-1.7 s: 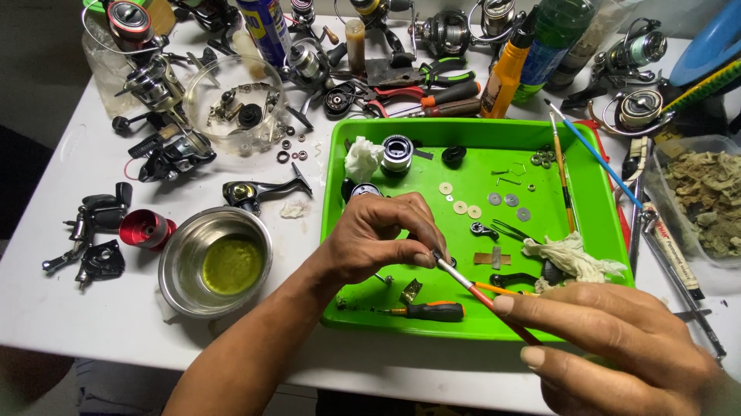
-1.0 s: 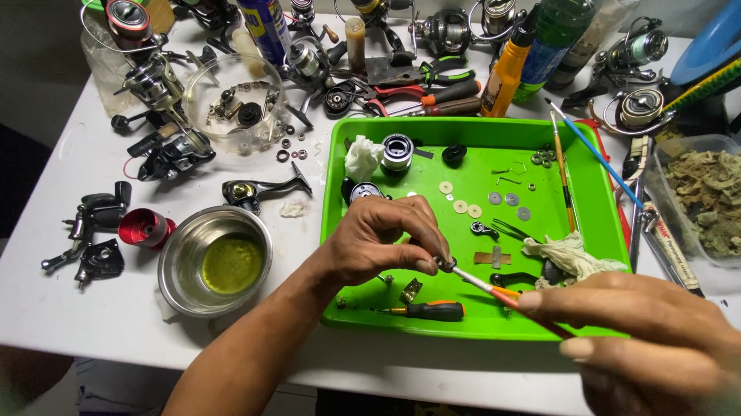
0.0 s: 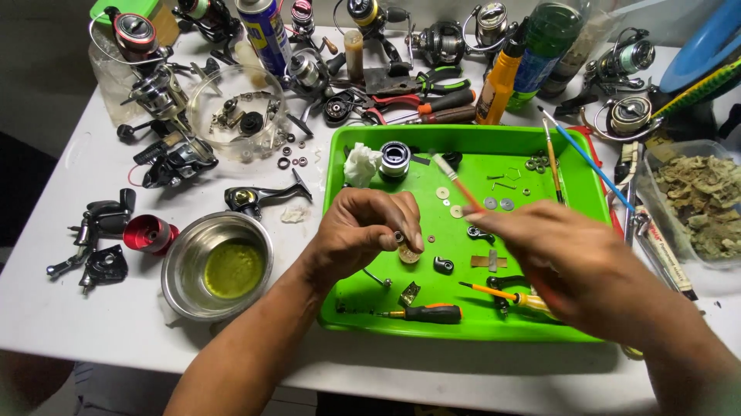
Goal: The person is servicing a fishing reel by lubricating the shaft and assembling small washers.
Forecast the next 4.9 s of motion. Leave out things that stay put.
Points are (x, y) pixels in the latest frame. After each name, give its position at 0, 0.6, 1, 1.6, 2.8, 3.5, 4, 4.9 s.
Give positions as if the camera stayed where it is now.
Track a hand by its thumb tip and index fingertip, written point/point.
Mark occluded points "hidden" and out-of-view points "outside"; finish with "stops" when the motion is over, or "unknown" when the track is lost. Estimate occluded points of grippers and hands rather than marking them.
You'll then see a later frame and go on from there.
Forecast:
red-handled paintbrush: (479, 210) (475, 250) (467, 259) (471, 261) (488, 266) stops
orange oil bottle with black nozzle: (499, 82) (499, 82) (499, 82) (499, 82) (513, 50) (483, 285) (456, 281) (486, 241)
small metal bearing: (399, 238) (400, 243) (404, 253) (408, 255) (412, 239) (401, 306) (409, 306) (418, 278)
left hand: (397, 244)/(402, 237) (398, 249)/(405, 242) (402, 264)/(410, 252) (406, 264)/(413, 254) (408, 248)/(414, 237) (402, 316)/(402, 301) (411, 317)/(407, 301) (421, 288)/(415, 273)
right hand: (514, 254)/(476, 220) (482, 267)/(473, 242) (479, 267)/(483, 263) (481, 270)/(487, 265) (495, 66)/(520, 57) (513, 282)/(511, 241) (512, 294)/(507, 242) (527, 225)/(511, 208)

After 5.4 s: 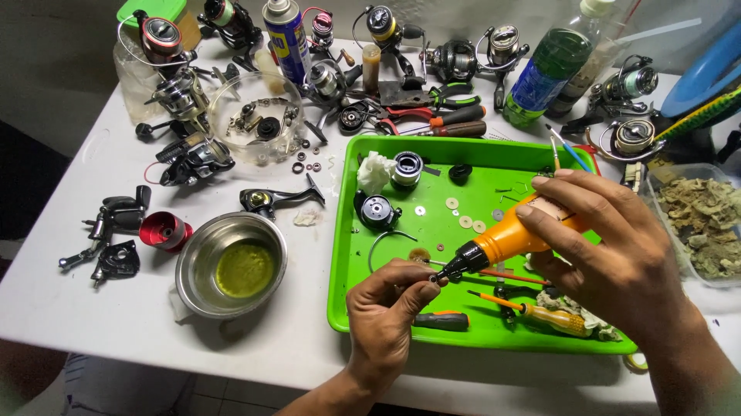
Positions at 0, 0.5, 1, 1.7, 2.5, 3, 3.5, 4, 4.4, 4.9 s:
red-handled paintbrush: (493, 274) (493, 274) (493, 274) (493, 274) (493, 274) (493, 274) (493, 274) (493, 274) (480, 265) (703, 159)
orange oil bottle with black nozzle: (513, 235) (516, 234) (516, 233) (529, 227) (527, 101) (519, 91) (518, 87) (530, 96) stops
small metal bearing: (433, 278) (434, 279) (434, 278) (434, 278) (490, 258) (494, 211) (467, 211) (451, 207) (457, 227) (464, 230)
left hand: (436, 288)/(432, 275) (435, 290)/(431, 277) (437, 290)/(432, 277) (438, 287)/(436, 278) (487, 265)/(487, 254) (488, 215)/(495, 204) (461, 216)/(467, 204) (447, 210)/(454, 202) (459, 233)/(461, 227) (459, 238)/(467, 228)
right hand: (535, 236)/(528, 214) (538, 240)/(530, 214) (539, 239)/(529, 215) (541, 229)/(540, 200) (508, 123)/(527, 102) (509, 125)/(523, 109) (497, 110)/(523, 103) (504, 157)/(517, 141) (485, 273)/(476, 261) outside/(677, 154)

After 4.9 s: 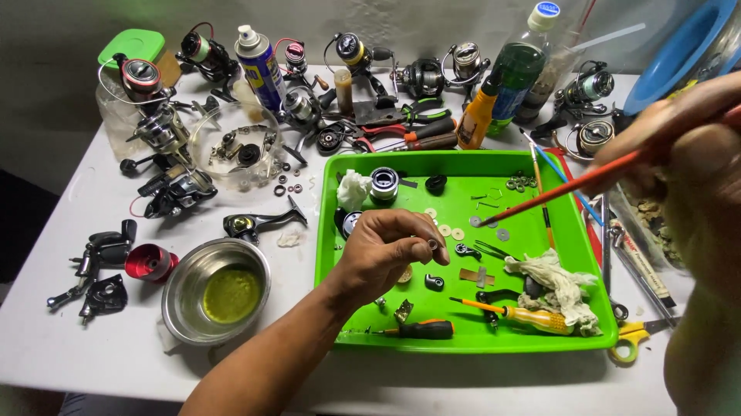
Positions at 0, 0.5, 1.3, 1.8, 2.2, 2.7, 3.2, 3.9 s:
red-handled paintbrush: (614, 169) (566, 151) (502, 192) (506, 200) (508, 200) (519, 194) (520, 209) (514, 200)
small metal bearing: (433, 244) (436, 247) (438, 251) (439, 251) (441, 253) (449, 256) (455, 265) (451, 256)
left hand: (428, 252)/(436, 242) (430, 254)/(440, 245) (431, 253)/(443, 247) (433, 253)/(443, 249) (432, 256)/(445, 250) (443, 259)/(455, 254) (447, 268)/(455, 263) (444, 257)/(455, 258)
right hand: (693, 142)/(610, 160) (533, 185)/(514, 174) (460, 223)/(481, 223) (481, 228)/(460, 224) (474, 242)/(481, 225) (487, 235)/(467, 219) (475, 261)/(492, 242) (493, 240)/(447, 222)

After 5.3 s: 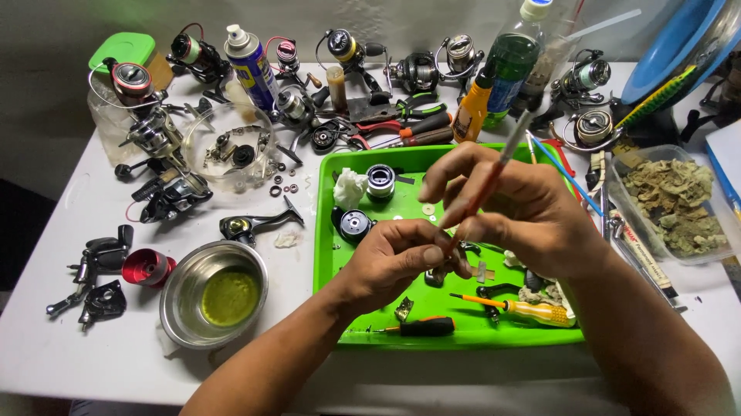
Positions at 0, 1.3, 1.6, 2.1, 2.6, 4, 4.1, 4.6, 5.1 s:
red-handled paintbrush: (486, 187) (482, 175) (490, 186) (483, 180) (485, 183) (510, 217) (495, 215) (502, 208) (514, 197)
left hand: (440, 256)/(453, 257) (439, 254)/(450, 246) (440, 255)/(455, 254) (438, 249)/(444, 249) (439, 251)/(452, 247) (448, 265)/(459, 258) (450, 272)/(464, 264) (454, 281)/(463, 273) (448, 264)/(460, 255)
right hand: (467, 229)/(448, 219) (464, 215)/(435, 217) (464, 233)/(457, 224) (461, 223)/(428, 227) (455, 231)/(432, 230) (472, 260)/(477, 245) (470, 258)/(464, 247) (462, 267)/(483, 241) (481, 226)/(464, 228)

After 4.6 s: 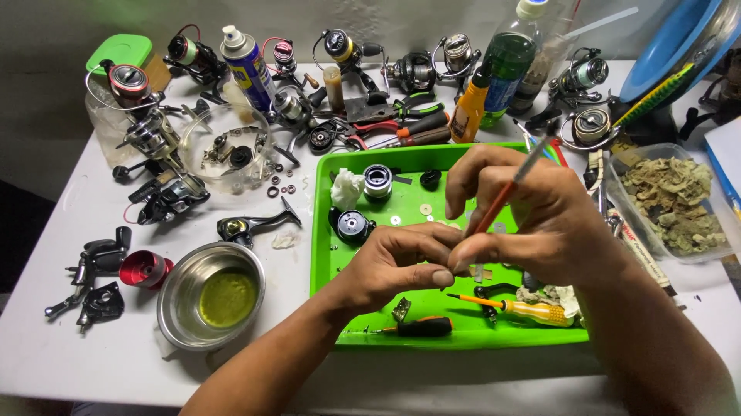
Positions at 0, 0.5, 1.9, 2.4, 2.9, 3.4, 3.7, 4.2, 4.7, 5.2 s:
red-handled paintbrush: (497, 207) (509, 195) (642, 137) (657, 198) (640, 236) (616, 252) (610, 252) (626, 246) (578, 210) (490, 245)
small metal bearing: (448, 256) (447, 254) (448, 269) (445, 266) (453, 264) (458, 272) (457, 271) (450, 260) (377, 228) (414, 265)
left hand: (450, 280)/(459, 272) (443, 263)/(456, 254) (448, 281)/(463, 264) (445, 276)/(459, 260) (451, 269)/(468, 261) (453, 281)/(462, 261) (453, 279)/(462, 261) (447, 265)/(462, 255) (374, 235)/(381, 225) (413, 270)/(423, 260)
right hand: (457, 266)/(478, 240) (476, 224)/(459, 227) (618, 163)/(597, 137) (645, 154)/(590, 150) (636, 237)/(577, 250) (577, 262)/(530, 261) (567, 260)/(526, 262) (658, 251)/(586, 250) (549, 201)/(526, 188) (456, 268)/(449, 239)

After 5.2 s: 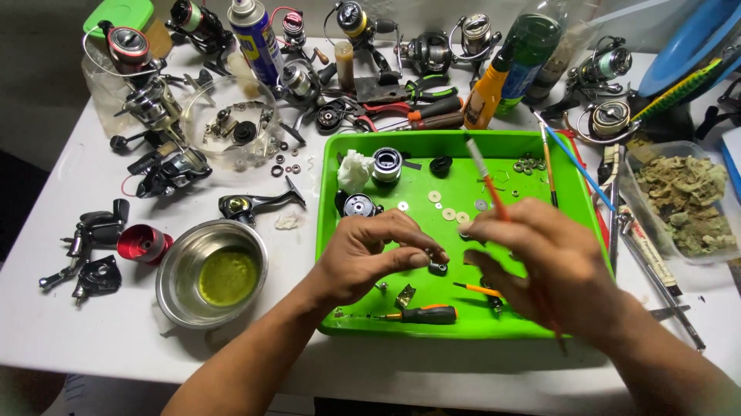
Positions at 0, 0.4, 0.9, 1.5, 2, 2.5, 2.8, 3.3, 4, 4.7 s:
red-handled paintbrush: (512, 237) (497, 257) (589, 278) (594, 286) (593, 270) (588, 280) (604, 256) (493, 260) (494, 251) (515, 227)
small metal bearing: (430, 253) (438, 262) (436, 255) (441, 260) (436, 257) (435, 256) (442, 266) (443, 270) (451, 269) (470, 244)
left hand: (428, 258)/(439, 248) (437, 268)/(449, 256) (434, 262)/(441, 247) (440, 269)/(444, 254) (435, 266)/(443, 250) (433, 264)/(439, 247) (438, 267)/(445, 255) (438, 279)/(448, 263) (434, 252)/(439, 250) (384, 221)/(386, 225)
right hand: (473, 258)/(469, 229) (475, 262)/(451, 241) (539, 276)/(498, 266) (536, 282)/(494, 268) (526, 273)/(497, 258) (528, 276)/(505, 264) (558, 269)/(519, 256) (452, 277)/(444, 253) (452, 268)/(459, 256) (471, 253)/(479, 230)

